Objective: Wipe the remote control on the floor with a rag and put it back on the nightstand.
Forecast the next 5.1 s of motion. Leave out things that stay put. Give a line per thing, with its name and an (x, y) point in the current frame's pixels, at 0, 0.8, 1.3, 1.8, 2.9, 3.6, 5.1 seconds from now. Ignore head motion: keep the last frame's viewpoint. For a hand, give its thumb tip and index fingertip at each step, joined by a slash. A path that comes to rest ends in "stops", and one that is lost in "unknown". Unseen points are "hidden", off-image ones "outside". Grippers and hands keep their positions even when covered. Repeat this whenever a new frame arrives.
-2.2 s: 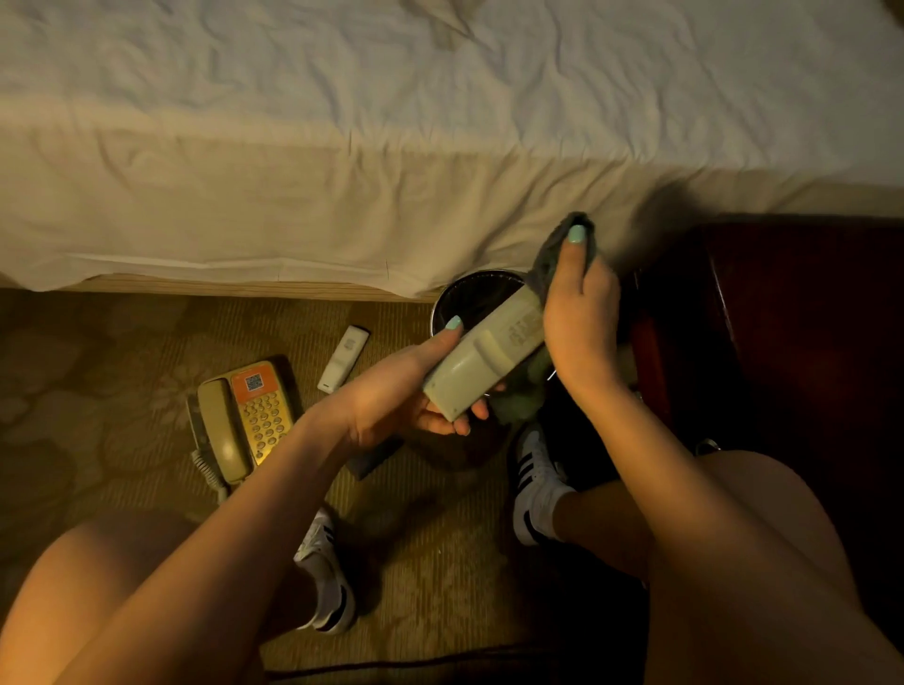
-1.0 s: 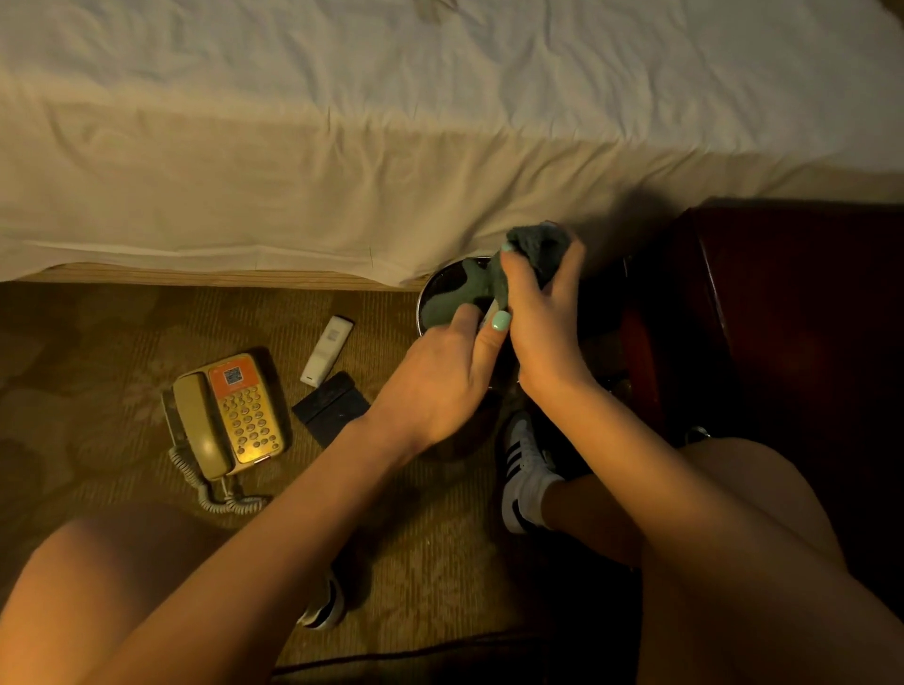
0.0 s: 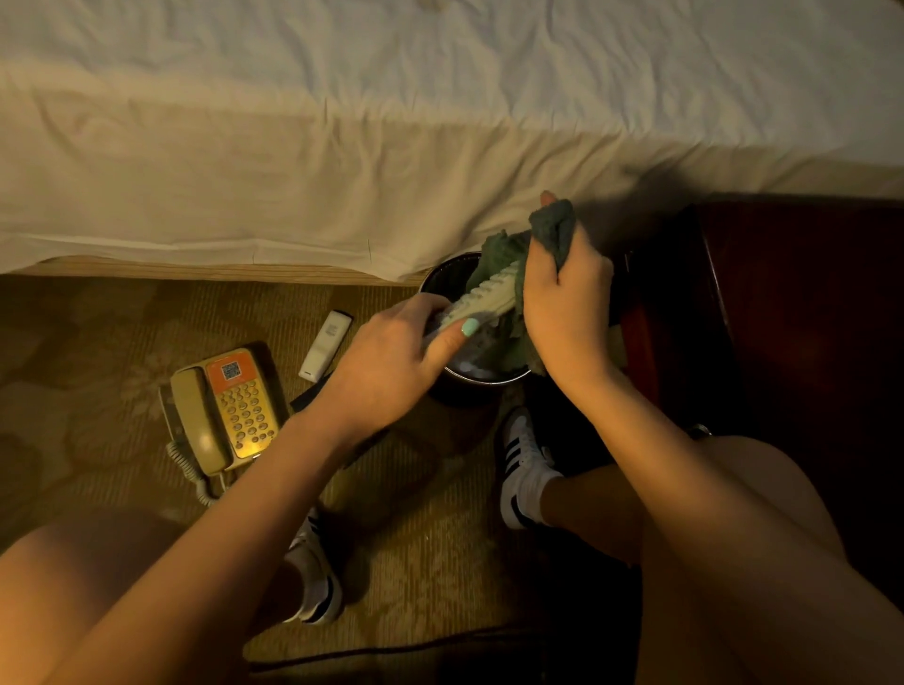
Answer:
grey TV remote control: (484, 301) (407, 284) (420, 285) (428, 300) (454, 297) (501, 334) outside
dark green rag: (527, 268) (481, 330) (474, 352) (435, 302) (535, 254) (538, 344) outside
left hand: (479, 320)/(458, 296) (401, 249)/(409, 238) (407, 268)/(418, 253) (406, 285)/(455, 292) (458, 325)/(428, 273) (504, 362)/(482, 302) outside
right hand: (543, 231)/(546, 207) (457, 276)/(448, 304) (463, 276)/(463, 274) (435, 316)/(431, 250) (542, 214)/(546, 228) (556, 247)/(541, 268) outside

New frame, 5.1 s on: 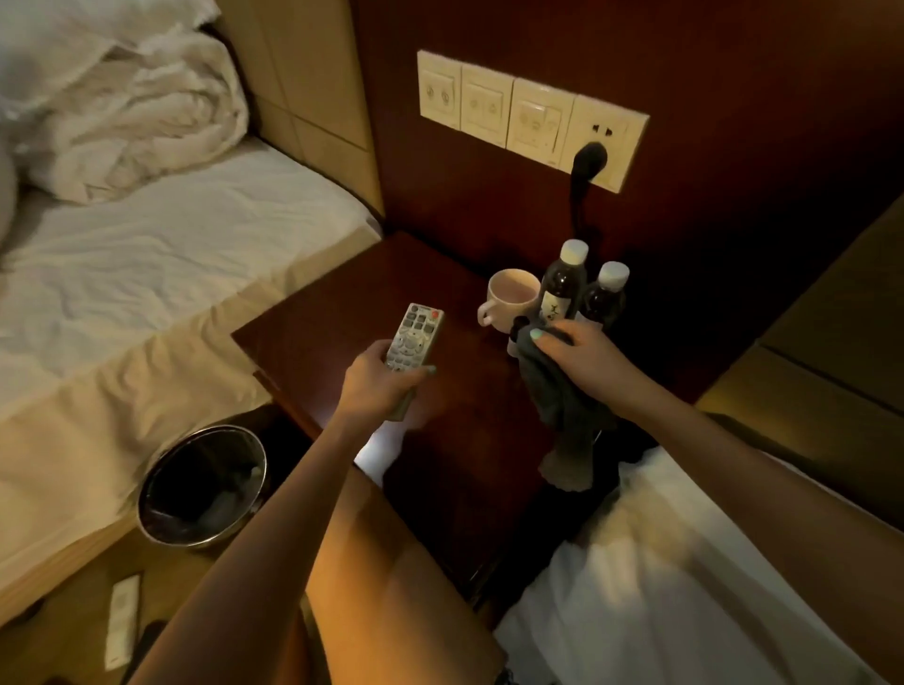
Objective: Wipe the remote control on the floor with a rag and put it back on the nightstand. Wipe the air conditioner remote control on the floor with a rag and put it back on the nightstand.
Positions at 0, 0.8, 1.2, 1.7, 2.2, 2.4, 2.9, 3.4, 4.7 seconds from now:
grey TV remote control: (410, 353) (461, 293) (468, 300) (463, 306) (463, 306) (463, 306) hidden hidden hidden
dark green rag: (561, 400) (519, 383) (514, 373) (493, 348) (267, 392) (123, 486) (41, 649) (143, 623) (150, 620)
left hand: (432, 367)/(406, 346) (470, 306)/(453, 281) (468, 315)/(462, 281) (429, 308)/(421, 271) (147, 411)/(111, 367) outside outside (88, 682)/outside (127, 625)/(109, 648)
right hand: (530, 330)/(531, 349) (495, 328)/(494, 347) (496, 319)/(489, 331) (474, 281)/(470, 298) (209, 327)/(225, 347) (18, 435)/(75, 446) outside/(8, 630) (104, 608)/(119, 613) (126, 613)/(133, 617)

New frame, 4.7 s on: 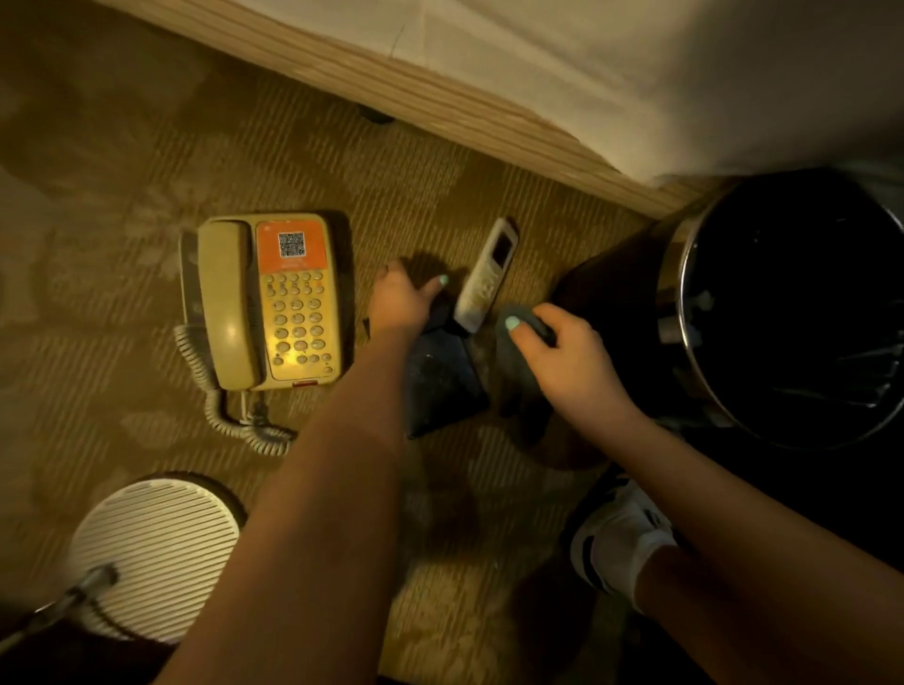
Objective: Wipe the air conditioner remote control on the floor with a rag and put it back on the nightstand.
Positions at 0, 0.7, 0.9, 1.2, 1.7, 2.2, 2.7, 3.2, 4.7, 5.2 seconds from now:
white air conditioner remote: (486, 275) (534, 295) (536, 295) (540, 298) (513, 291) hidden hidden hidden hidden hidden
dark green rag: (524, 370) (553, 400) (556, 403) (556, 396) (580, 424) outside hidden outside hidden hidden
left hand: (444, 277)/(404, 265) (527, 319)/(478, 280) (530, 322)/(484, 286) (512, 332)/(483, 302) (494, 317)/(455, 285) (587, 296)/(474, 195) unknown
right hand: (513, 320)/(509, 332) (548, 357)/(545, 372) (553, 361)/(548, 368) (553, 350)/(547, 352) (571, 374)/(562, 385) outside unknown

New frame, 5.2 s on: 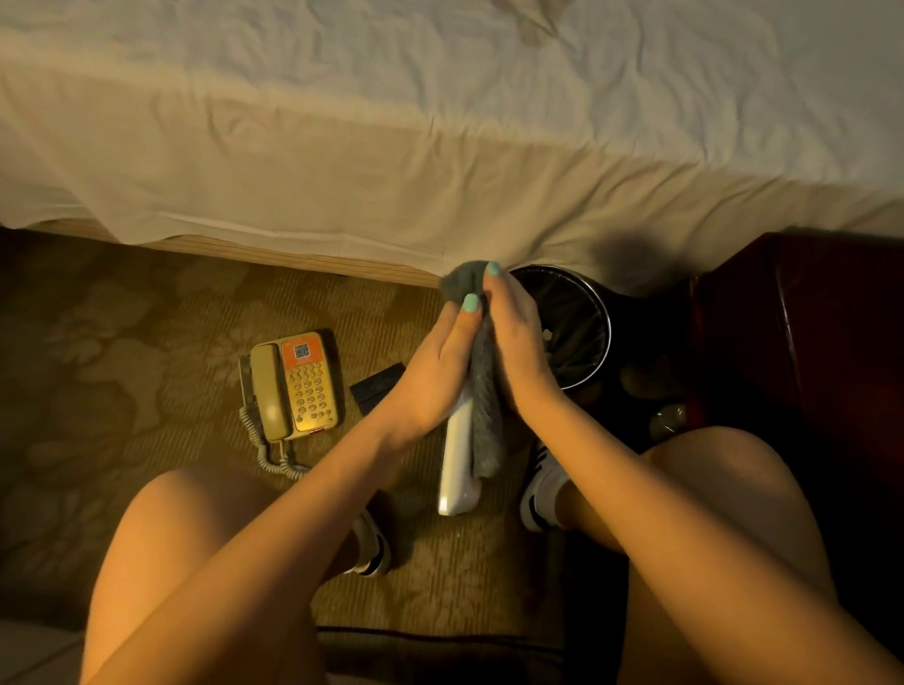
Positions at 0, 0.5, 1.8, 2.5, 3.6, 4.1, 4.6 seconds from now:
white air conditioner remote: (460, 438) (412, 315) (511, 282) (545, 251) (609, 299) (655, 293) outside
dark green rag: (482, 360) (435, 382) (508, 273) (522, 272) (630, 284) (638, 300) (790, 363)
left hand: (475, 301)/(501, 319) (373, 257)/(399, 272) (477, 281)/(500, 301) (499, 269)/(527, 259) (560, 296)/(567, 305) (597, 360)/(575, 273) (699, 355)/(671, 270)
right hand: (481, 273)/(462, 287) (420, 368)/(430, 314) (485, 296)/(495, 237) (514, 292)/(531, 249) (629, 220)/(624, 225) (641, 245)/(645, 225) (867, 284)/(821, 282)

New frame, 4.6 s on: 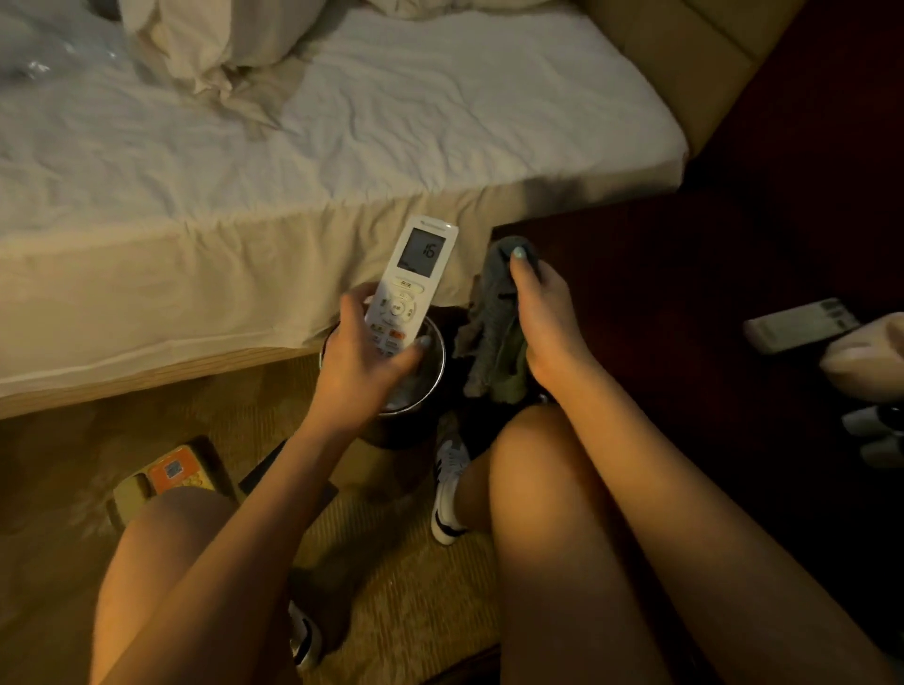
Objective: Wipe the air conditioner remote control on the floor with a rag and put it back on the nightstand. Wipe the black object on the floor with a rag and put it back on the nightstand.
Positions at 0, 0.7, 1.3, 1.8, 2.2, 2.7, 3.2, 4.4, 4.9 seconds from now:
white air conditioner remote: (410, 287) (813, 271) (832, 279) (831, 290) outside hidden hidden hidden hidden
black leather notepad holder: (287, 484) (287, 484) (287, 484) (287, 484) (287, 484) (287, 484) (287, 484) (286, 486) (260, 442)
dark green rag: (501, 322) (852, 438) (891, 427) (875, 423) (819, 364) (403, 374) (335, 469) (341, 498) (325, 464)
left hand: (425, 341)/(381, 285) (722, 318)/(691, 260) (765, 311)/(754, 267) (766, 311)/(755, 269) (700, 267)/(674, 202) (258, 346)/(221, 311) (225, 497)/(205, 492) (264, 491)/(273, 497) (222, 461)/(236, 451)
right hand: (511, 250)/(496, 256) (854, 359)/(828, 375) (889, 364)/(878, 355) (878, 360)/(859, 351) (832, 280)/(804, 288) (374, 315)/(382, 328) (307, 440)/(314, 449) (318, 482)/(318, 481) (302, 436)/(300, 436)

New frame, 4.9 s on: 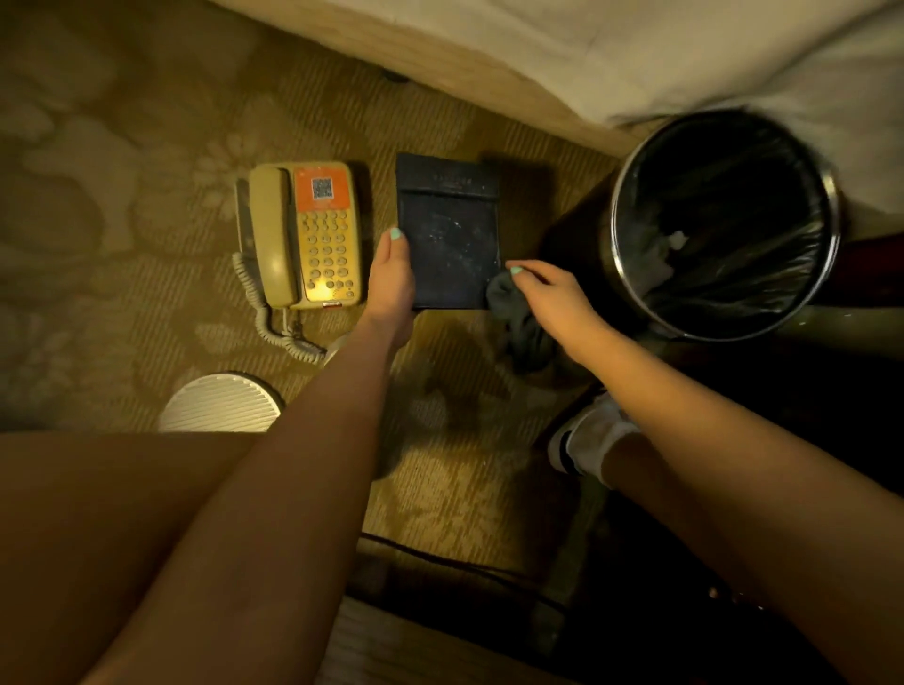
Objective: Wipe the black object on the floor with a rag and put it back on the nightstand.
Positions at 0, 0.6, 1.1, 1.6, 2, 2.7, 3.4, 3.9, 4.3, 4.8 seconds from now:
black leather notepad holder: (448, 233) (690, 200) (902, 377) outside outside outside outside outside outside outside
dark green rag: (518, 322) outside outside outside outside outside outside outside outside (891, 159)
left hand: (398, 232)/(415, 226) (586, 46)/(641, 81) outside outside outside outside unknown
right hand: (514, 267)/(503, 260) outside outside outside outside outside outside outside outside (876, 216)/(832, 61)

